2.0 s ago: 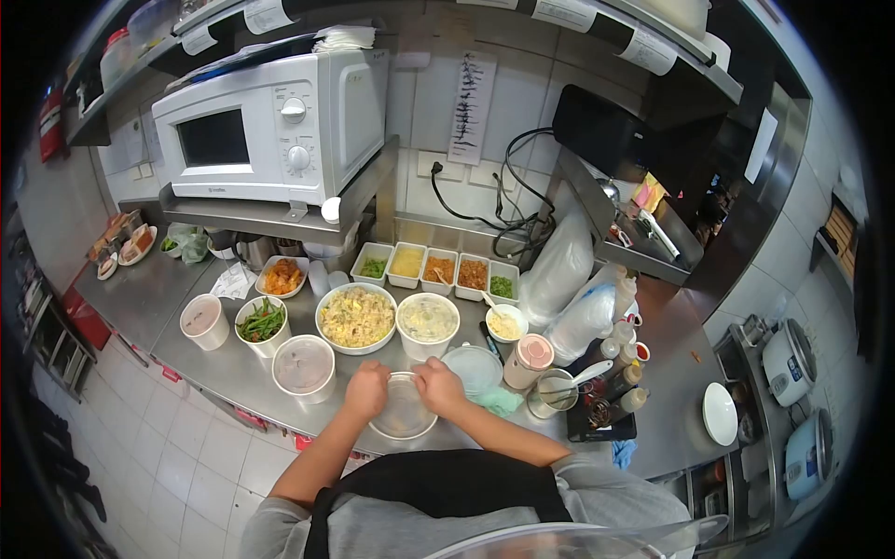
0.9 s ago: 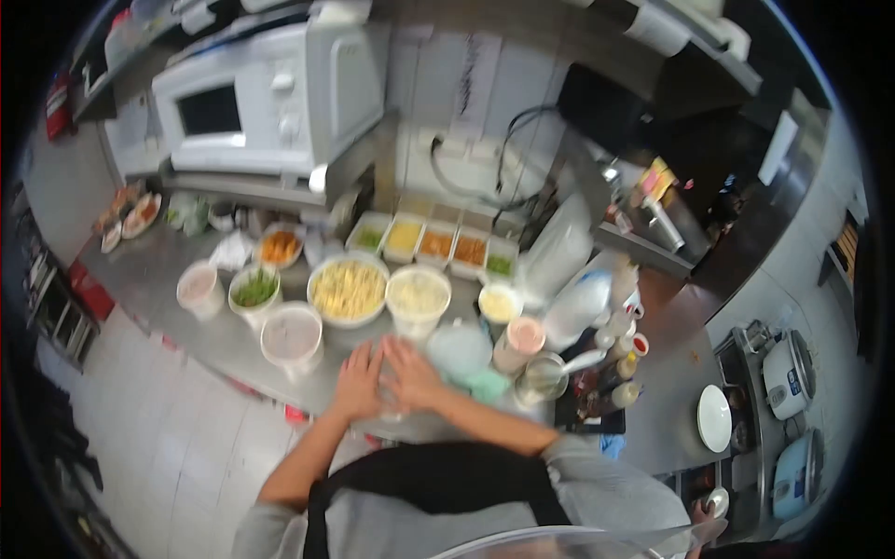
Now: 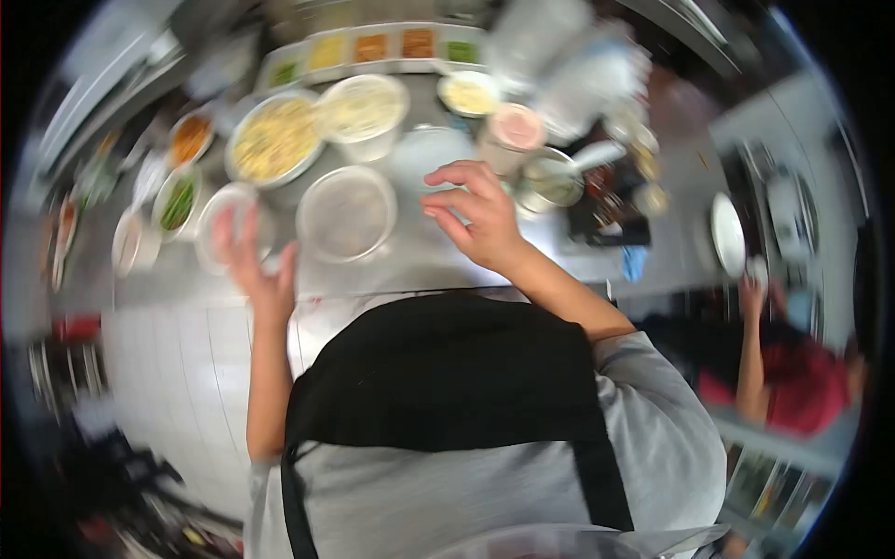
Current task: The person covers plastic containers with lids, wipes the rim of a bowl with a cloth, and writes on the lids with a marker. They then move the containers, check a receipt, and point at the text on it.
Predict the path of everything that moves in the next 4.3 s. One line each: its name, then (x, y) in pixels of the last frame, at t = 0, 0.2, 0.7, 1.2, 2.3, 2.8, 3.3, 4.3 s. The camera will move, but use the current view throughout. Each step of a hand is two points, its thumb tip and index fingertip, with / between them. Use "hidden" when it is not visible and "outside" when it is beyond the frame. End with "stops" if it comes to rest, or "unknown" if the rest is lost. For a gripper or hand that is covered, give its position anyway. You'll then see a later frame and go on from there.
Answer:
white lidded takeout tub labeled Eggplant: (347, 214) (347, 214) (347, 214) (347, 214) (347, 214) (347, 214) (325, 231) (337, 223)
strip of clear tape: hidden hidden hidden hidden hidden (415, 221) (320, 232) hidden
left hand: (292, 241)/(254, 206) (360, 229)/(362, 223) (673, 231)/(674, 238) (650, 188)/(641, 196) (711, 223)/(705, 218) (295, 246)/(255, 263) (287, 259)/(260, 254) (377, 258)/(371, 190)
right hand: (437, 214)/(436, 194) (671, 188)/(683, 197) (645, 175)/(648, 167) (718, 301)/(729, 282) (678, 316)/(680, 304) (500, 196)/(498, 172) (365, 216)/(366, 191) (490, 226)/(485, 207)

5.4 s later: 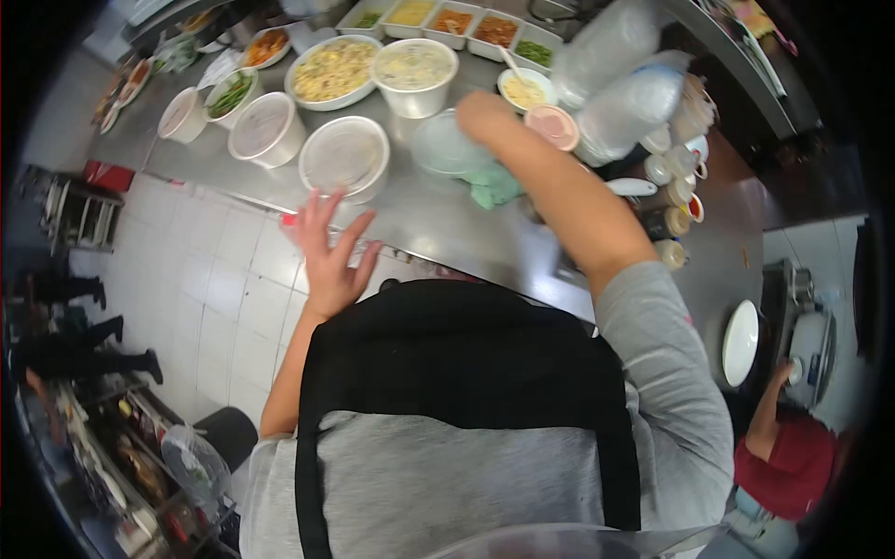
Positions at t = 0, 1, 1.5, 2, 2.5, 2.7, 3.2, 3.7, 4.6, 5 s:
white lidded takeout tub labeled Eggplant: (345, 158) (345, 158) (345, 158) (345, 158) (345, 158) (345, 158) (345, 158) (342, 151) (332, 146) (332, 158)
black marker pen: hidden (427, 66) (388, 50) (432, 42) (431, 45) (433, 45) (455, 46) (350, 105) (381, 83) (374, 128)
black marker cap: hidden hidden (369, 116) (399, 112) (401, 112) (401, 111) (339, 142) (288, 172) (278, 180) (293, 183)
left hand: (377, 244)/(374, 214) (332, 121)/(322, 66) (360, 133)/(366, 124) (397, 119)/(392, 107) (402, 119)/(397, 108) (402, 119)/(396, 107) (313, 88)/(323, 80) (305, 161)/(300, 159) (292, 165)/(293, 168) (307, 177)/(295, 169)
right hand: (471, 119)/(472, 118) (448, 51)/(456, 41) outside (413, 28)/(421, 40) (414, 32)/(420, 44) (417, 32)/(424, 45) (451, 27)/(452, 33) (340, 105)/(343, 96) (362, 82)/(370, 74) (363, 132)/(366, 116)

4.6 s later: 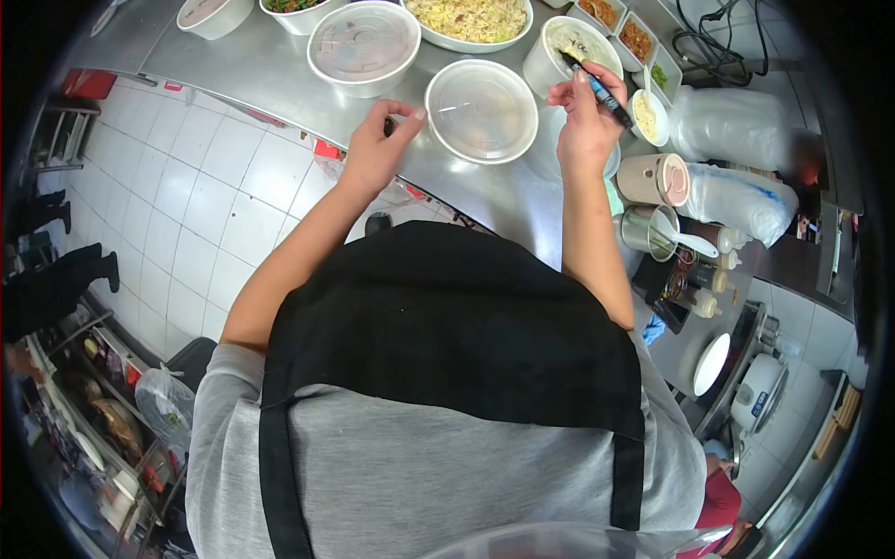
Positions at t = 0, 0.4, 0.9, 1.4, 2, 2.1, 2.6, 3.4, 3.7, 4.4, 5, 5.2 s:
black marker pen: (597, 89) (551, 121) (565, 99) (563, 70) (493, 145) (491, 142) (492, 141) (472, 142) (477, 138) (573, 108) (504, 112) (496, 112)
black marker cap: (389, 127) (411, 137) (397, 128) (293, 87) (302, 46) (304, 40) (306, 68) (291, 73) (302, 68) hidden hidden hidden
left hand: (424, 117)/(408, 115) (435, 138)/(417, 120) (426, 123)/(404, 104) (318, 70)/(295, 70) (319, 27)/(304, 27) (328, 27)/(312, 31) (324, 50)/(319, 58) (307, 61)/(300, 53) (315, 59)/(310, 49) (351, 130)/(355, 103) (423, 190)/(451, 150) (425, 190)/(451, 150)
right hand: (577, 73)/(583, 66) (532, 116)/(546, 102) (540, 95)/(561, 78) (543, 66)/(540, 54) (478, 156)/(473, 140) (478, 159)/(472, 140) (479, 158)/(472, 142) (456, 162)/(449, 146) (453, 157)/(454, 141) (540, 91)/(536, 86) (480, 106)/(488, 105) (472, 107)/(481, 109)

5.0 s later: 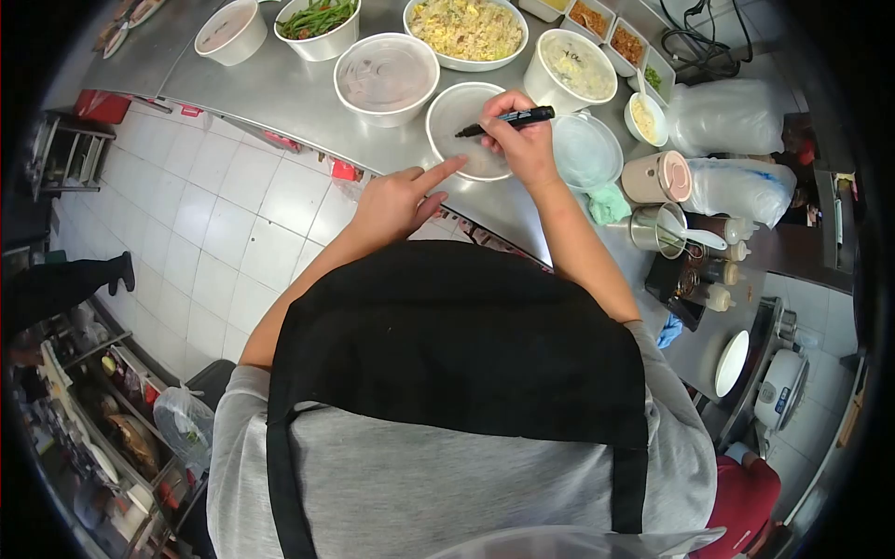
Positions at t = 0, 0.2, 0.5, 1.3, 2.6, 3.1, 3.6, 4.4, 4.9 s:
black marker pen: (506, 122) (498, 121) (504, 120) (507, 123) (535, 118) (489, 43) (411, 54) (426, 46) (433, 42)
left hand: (437, 200)/(461, 160) (439, 200)/(461, 161) (438, 199)/(461, 160) (441, 197)/(462, 158) (438, 198)/(460, 160) (359, 122)/(356, 109) (374, 126)/(368, 117) stops
right hand: (484, 117)/(491, 116) (478, 120)/(486, 121) (481, 116)/(489, 116) (489, 122)/(497, 121) (515, 110)/(522, 114) (449, 40)/(458, 28) (365, 65)/(374, 58) (379, 53)/(387, 48) (385, 44)/(396, 42)

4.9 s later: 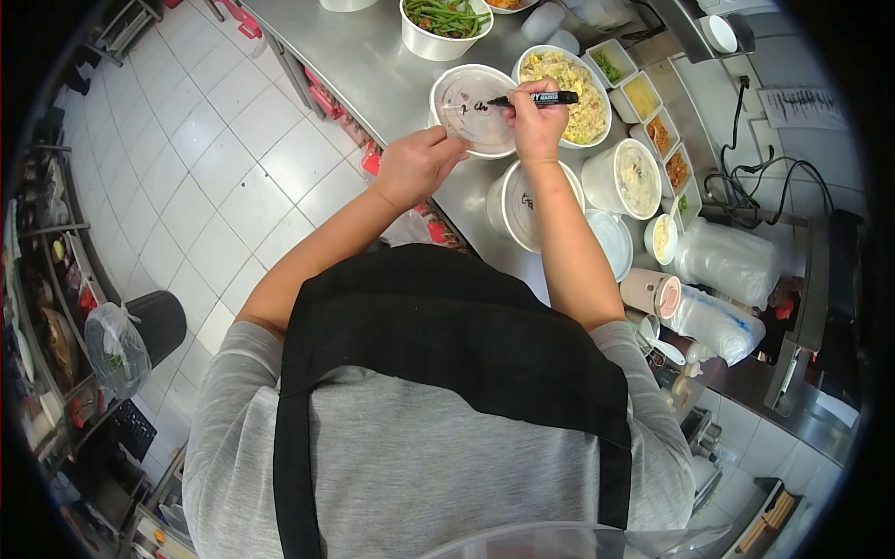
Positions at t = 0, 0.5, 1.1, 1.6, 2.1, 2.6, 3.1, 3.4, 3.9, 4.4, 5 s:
white lidded takeout tub labeled Eggplant: (536, 204) (536, 204) (536, 204) (536, 204) (540, 204) (500, 219) (507, 94) (513, 92) (513, 92) (513, 92) outside
white lidded takeout tub of dark food: (475, 110) (475, 114) (475, 114) (475, 114) (475, 114) (475, 114) (475, 114) (475, 114) (475, 114) (475, 114) (391, 60)
white lidded takeout tub of fried rice: (624, 179) (624, 179) (624, 179) (624, 179) (624, 179) (623, 172) (623, 188) (665, 168) outside outside outside
black marker pen: (534, 99) (536, 102) (519, 198) (545, 294) (545, 277) stops
left hand: (464, 157)/(466, 148) (468, 140)/(461, 105) (490, 200)/(500, 175) (561, 303)/(544, 293) (520, 185)/(510, 176) (470, 201)/(477, 178) (479, 49)/(484, 43) (543, 29)/outside outside outside outside
right hand: (512, 91)/(523, 95) (522, 93)/(531, 92) (495, 217)/(512, 198) (562, 316)/(582, 305) (564, 304)/(575, 306) (651, 183)/(642, 176) (654, 214)/(649, 201) (725, 191)/(711, 163) outside (615, 103)/(591, 97) outside

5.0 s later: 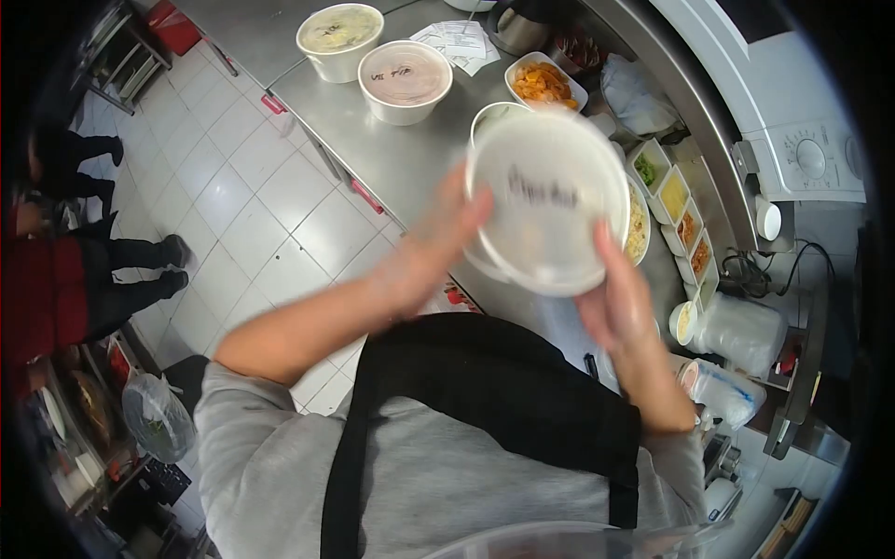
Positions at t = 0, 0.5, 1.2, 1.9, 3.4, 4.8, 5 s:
white lidded takeout tub labeled Eggplant: (547, 200) (420, 6) (321, 8) (341, 18) stops
white lidded takeout tub of dark food: (492, 257) (408, 56) (400, 53) stops
black marker pen: (592, 366) hidden hidden (599, 380) hidden (647, 361) (647, 361)
white paper bowl of green beans: (492, 123) (492, 123) (492, 123) (509, 145) (618, 351) (596, 335) (606, 348)
light green cloth: (636, 389) (636, 389) (636, 389) (636, 389) (633, 395) (614, 394) (623, 396)
left hand: (483, 195)/(478, 170) outside outside (489, 156)/(480, 160) (598, 373)/(593, 382) (587, 329)/(569, 331) (593, 371)/(578, 378)
right hand: (604, 219)/(564, 198) outside/(449, 5) (532, 143)/(535, 138) (594, 396)/(608, 388) (601, 405)/(611, 406) (614, 394)/(621, 395) (596, 401)/(603, 405)

